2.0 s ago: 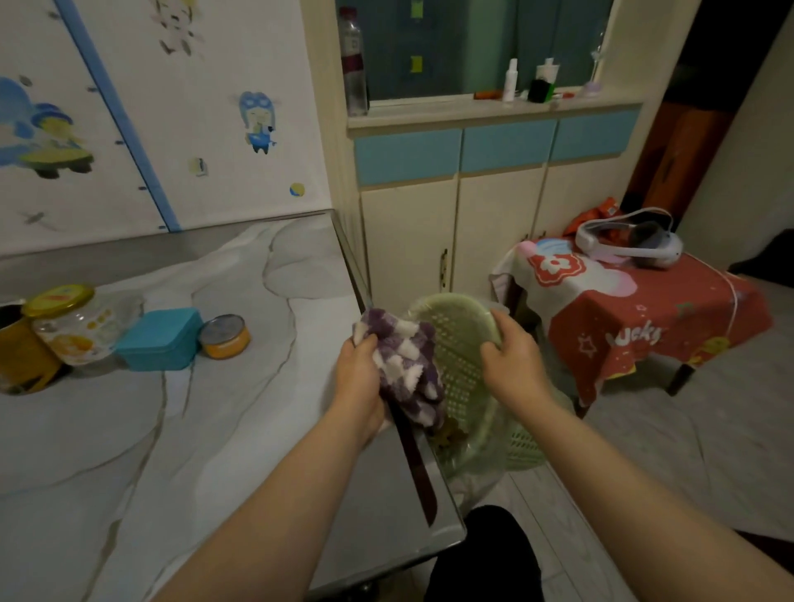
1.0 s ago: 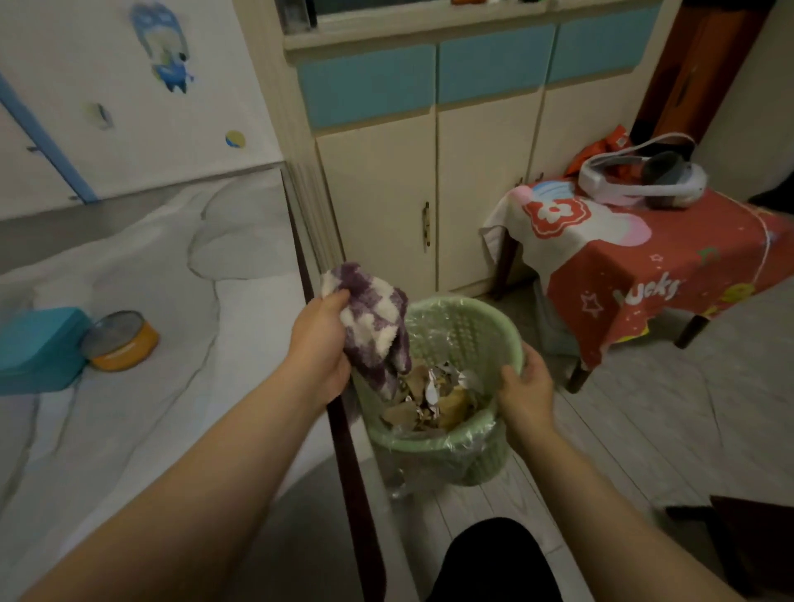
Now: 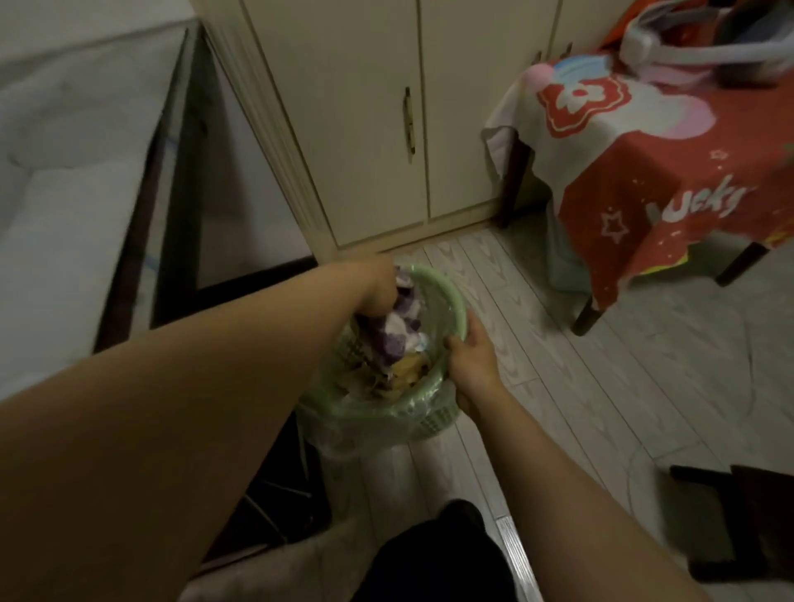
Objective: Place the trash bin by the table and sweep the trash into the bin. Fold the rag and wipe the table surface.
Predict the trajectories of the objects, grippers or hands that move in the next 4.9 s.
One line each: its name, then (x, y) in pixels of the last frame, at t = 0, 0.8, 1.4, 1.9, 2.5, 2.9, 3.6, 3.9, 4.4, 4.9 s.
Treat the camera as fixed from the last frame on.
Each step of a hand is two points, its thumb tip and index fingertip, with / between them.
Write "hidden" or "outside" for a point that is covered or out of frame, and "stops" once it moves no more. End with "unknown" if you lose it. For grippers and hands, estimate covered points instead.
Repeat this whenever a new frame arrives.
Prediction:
green plastic trash bin: (385, 366) (401, 384) (419, 392) (408, 399) (408, 399) hidden hidden hidden hidden hidden
purple and white checkered rag: (395, 323) (391, 347) (402, 351) (417, 316) (83, 164) outside hidden hidden hidden hidden
left hand: (386, 290)/(382, 280) (373, 328)/(375, 306) (388, 326)/(390, 303) (407, 290)/(421, 277) outside/(84, 42) outside unknown
right hand: (447, 337)/(446, 304) (451, 374)/(454, 350) (465, 393)/(489, 391) (477, 348)/(495, 343) outside/(59, 61) outside unknown

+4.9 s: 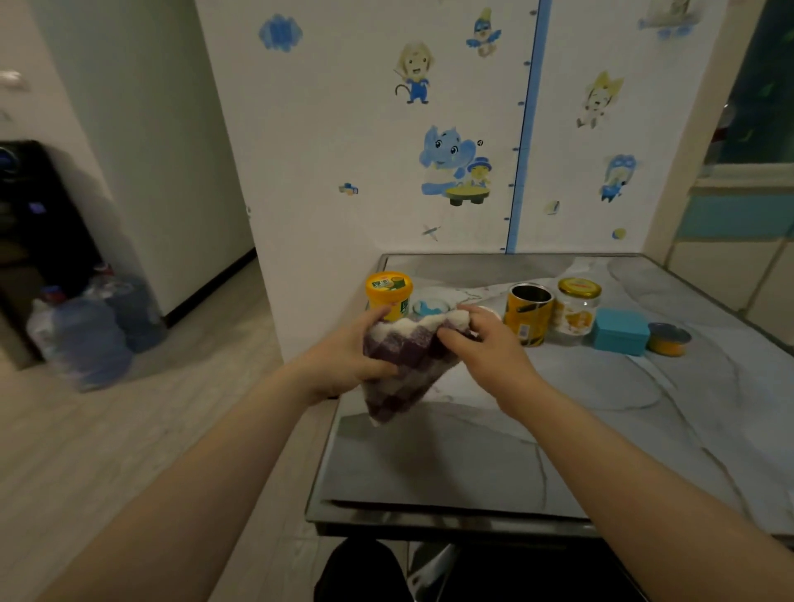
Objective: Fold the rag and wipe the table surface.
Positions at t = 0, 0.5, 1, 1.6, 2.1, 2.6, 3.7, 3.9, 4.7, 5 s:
purple and white checkered rag: (407, 360) (396, 425) (403, 438) (397, 448) (398, 409) (406, 364) (475, 372) (494, 399) (534, 472) (560, 463)
left hand: (400, 372)/(396, 309) (374, 391)/(371, 392) (411, 453)/(403, 409) (429, 451)/(398, 409) (431, 410)/(407, 372) (433, 367)/(415, 338) (512, 379)/(483, 344) (533, 411)/(505, 367) (595, 496)/(545, 424) (625, 487)/(569, 418)
right hand: (438, 329)/(444, 315) (424, 366)/(434, 376) (435, 402)/(434, 388) (467, 402)/(475, 375) (462, 404)/(466, 375) (461, 405)/(468, 374) (545, 381)/(549, 357) (549, 380)/(551, 360) (649, 405)/(649, 384) (652, 406)/(650, 382)

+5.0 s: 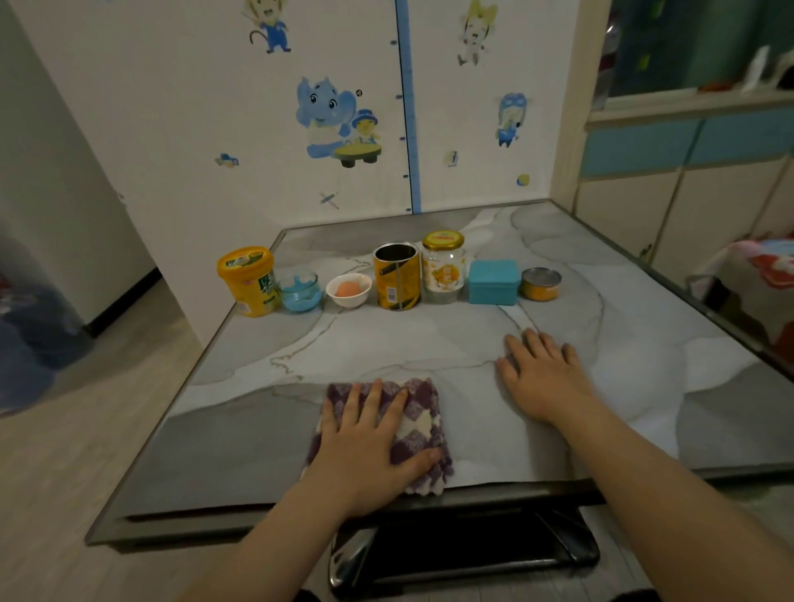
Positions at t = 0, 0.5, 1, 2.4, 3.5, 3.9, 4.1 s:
purple and white checkered rag: (382, 434) (458, 405) (447, 348) (451, 329) (501, 354) (505, 324) (514, 327)
left hand: (437, 451)/(406, 382) (516, 415)/(472, 359) (495, 351)/(458, 313) (428, 343)/(426, 344) (433, 257)/(489, 306) (481, 289)/(485, 271) (483, 289)/(472, 252)
right hand: (503, 356)/(510, 332) (507, 354)/(510, 330) (513, 351)/(515, 326) (502, 325)/(500, 302) (502, 253)/(486, 271) (537, 277)/(537, 284) (540, 264)/(564, 253)

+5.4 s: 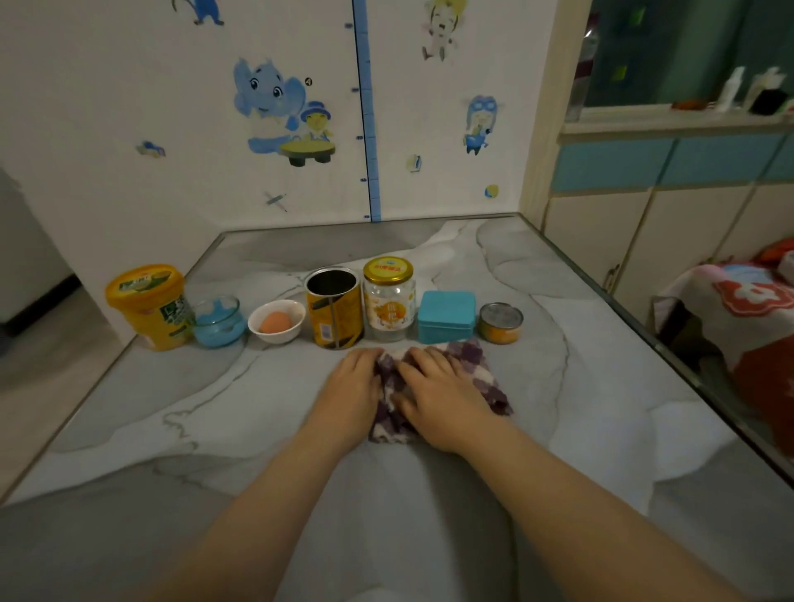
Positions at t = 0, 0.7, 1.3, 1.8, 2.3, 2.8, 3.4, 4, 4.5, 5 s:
purple and white checkered rag: (439, 390) (460, 386) (476, 386) (487, 424) (502, 476) (511, 513) (599, 527) (598, 497) (537, 389) (530, 381)
left hand: (379, 372)/(380, 347) (376, 373)/(376, 341) (408, 387)/(404, 356) (409, 387)/(404, 361) (402, 399)/(400, 384) (439, 418)/(418, 382) (444, 426)/(416, 388) (477, 382)/(457, 352) (472, 382)/(460, 349) (471, 384)/(459, 352)
right hand: (395, 387)/(394, 351) (411, 383)/(422, 343) (427, 383)/(440, 343) (434, 423)/(446, 373) (444, 475)/(454, 413) (447, 514)/(462, 440) (529, 522)/(535, 447) (528, 486)/(536, 419) (484, 385)/(491, 346) (487, 379)/(493, 341)

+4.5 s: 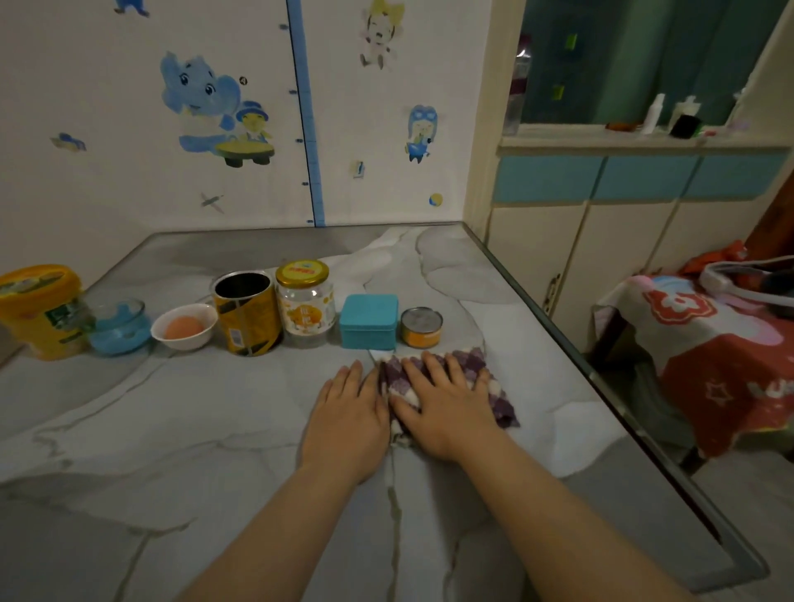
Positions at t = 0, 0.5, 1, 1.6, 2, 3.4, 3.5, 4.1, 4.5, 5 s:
purple and white checkered rag: (447, 395) (442, 387) (528, 378) (543, 388) (569, 450) (630, 547) (630, 547) (594, 539) (587, 514) (580, 521)
left hand: (380, 389)/(374, 355) (381, 392)/(374, 358) (382, 393)/(375, 362) (472, 389)/(460, 357) (471, 391)/(457, 361) (519, 470)/(548, 459) (516, 468)/(547, 457) (543, 493)/(522, 466) (556, 440)/(555, 437) (521, 519)/(559, 496)
right hand: (392, 392)/(407, 352) (396, 386)/(409, 347) (485, 376)/(491, 339) (498, 387)/(500, 348) (519, 455)/(514, 400) (577, 579)/(556, 481) (583, 587)/(564, 478) (614, 487)/(617, 414) (623, 470)/(618, 432) (623, 464)/(610, 426)

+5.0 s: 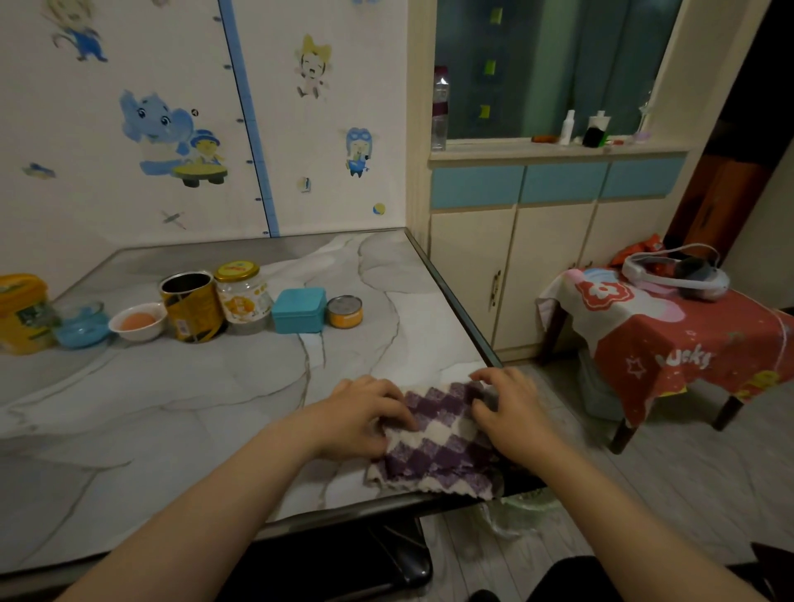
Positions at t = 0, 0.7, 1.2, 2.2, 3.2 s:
purple and white checkered rag: (437, 441) (432, 440) (432, 442) (415, 323) (409, 304)
left hand: (388, 440)/(421, 423) (386, 411)/(400, 409) (406, 405)/(395, 389) (405, 313)/(397, 301) (397, 320)/(394, 307)
right hand: (471, 397)/(469, 372) (471, 401)/(468, 366) (459, 399)/(471, 398) (436, 306)/(432, 305) (435, 298)/(451, 289)

